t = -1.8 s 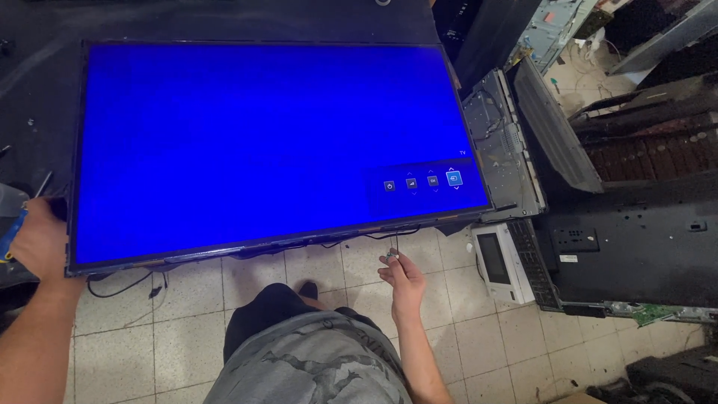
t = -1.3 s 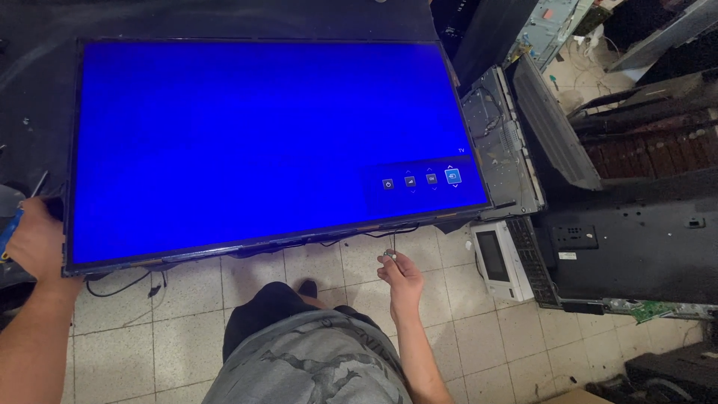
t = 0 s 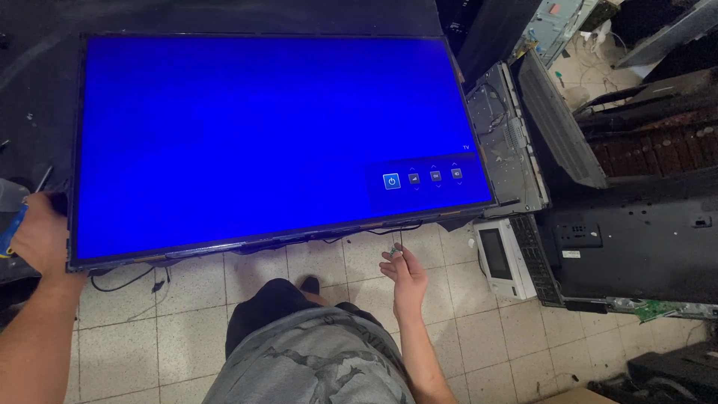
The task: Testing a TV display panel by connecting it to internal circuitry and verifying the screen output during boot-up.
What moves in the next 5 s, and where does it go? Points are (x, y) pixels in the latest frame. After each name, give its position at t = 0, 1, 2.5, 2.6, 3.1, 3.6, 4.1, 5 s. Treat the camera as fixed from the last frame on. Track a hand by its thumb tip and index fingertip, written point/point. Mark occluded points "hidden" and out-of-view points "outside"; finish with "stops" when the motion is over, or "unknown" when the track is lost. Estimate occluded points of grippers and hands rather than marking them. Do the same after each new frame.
left hand: (65, 187)/(49, 197) (65, 189)/(49, 201) (68, 189)/(53, 209) (73, 191)/(56, 206) (71, 191)/(58, 211) (80, 191)/(62, 214) (77, 195)/(63, 199) (81, 194)/(74, 192)
right hand: (397, 254)/(394, 245) (394, 253)/(397, 247) (389, 257)/(396, 251) (388, 257)/(396, 250) (387, 257)/(396, 251) (385, 255)/(393, 250) (380, 250)/(391, 243) (380, 262)/(388, 241)

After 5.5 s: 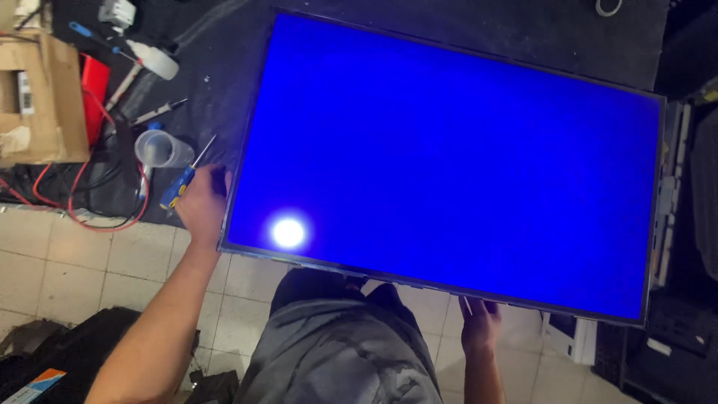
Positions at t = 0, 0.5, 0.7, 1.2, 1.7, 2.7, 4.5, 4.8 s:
right hand: (470, 295)/(479, 285) (442, 313)/(432, 287) (456, 298)/(434, 295) (449, 287)/(438, 272) (429, 282)/(413, 288) (433, 286)/(419, 278) unknown

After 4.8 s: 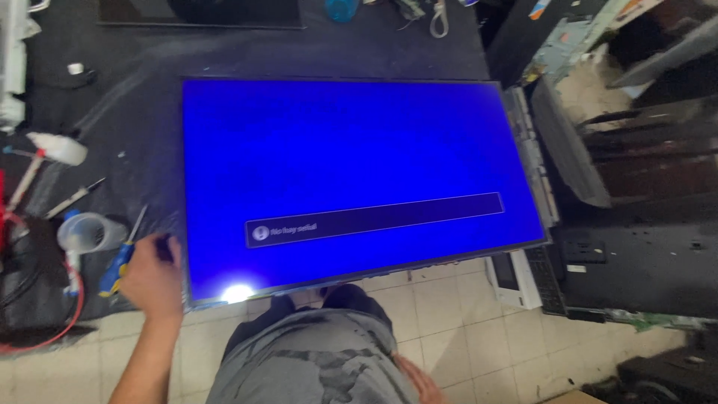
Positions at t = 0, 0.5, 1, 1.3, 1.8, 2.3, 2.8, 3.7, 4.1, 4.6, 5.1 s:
right hand: (391, 403)/(394, 361) (384, 393)/(380, 352) (374, 382)/(367, 342) (372, 378)/(364, 338) (423, 313)/(420, 304) (446, 269)/(445, 269) (452, 279)/(448, 274) stops

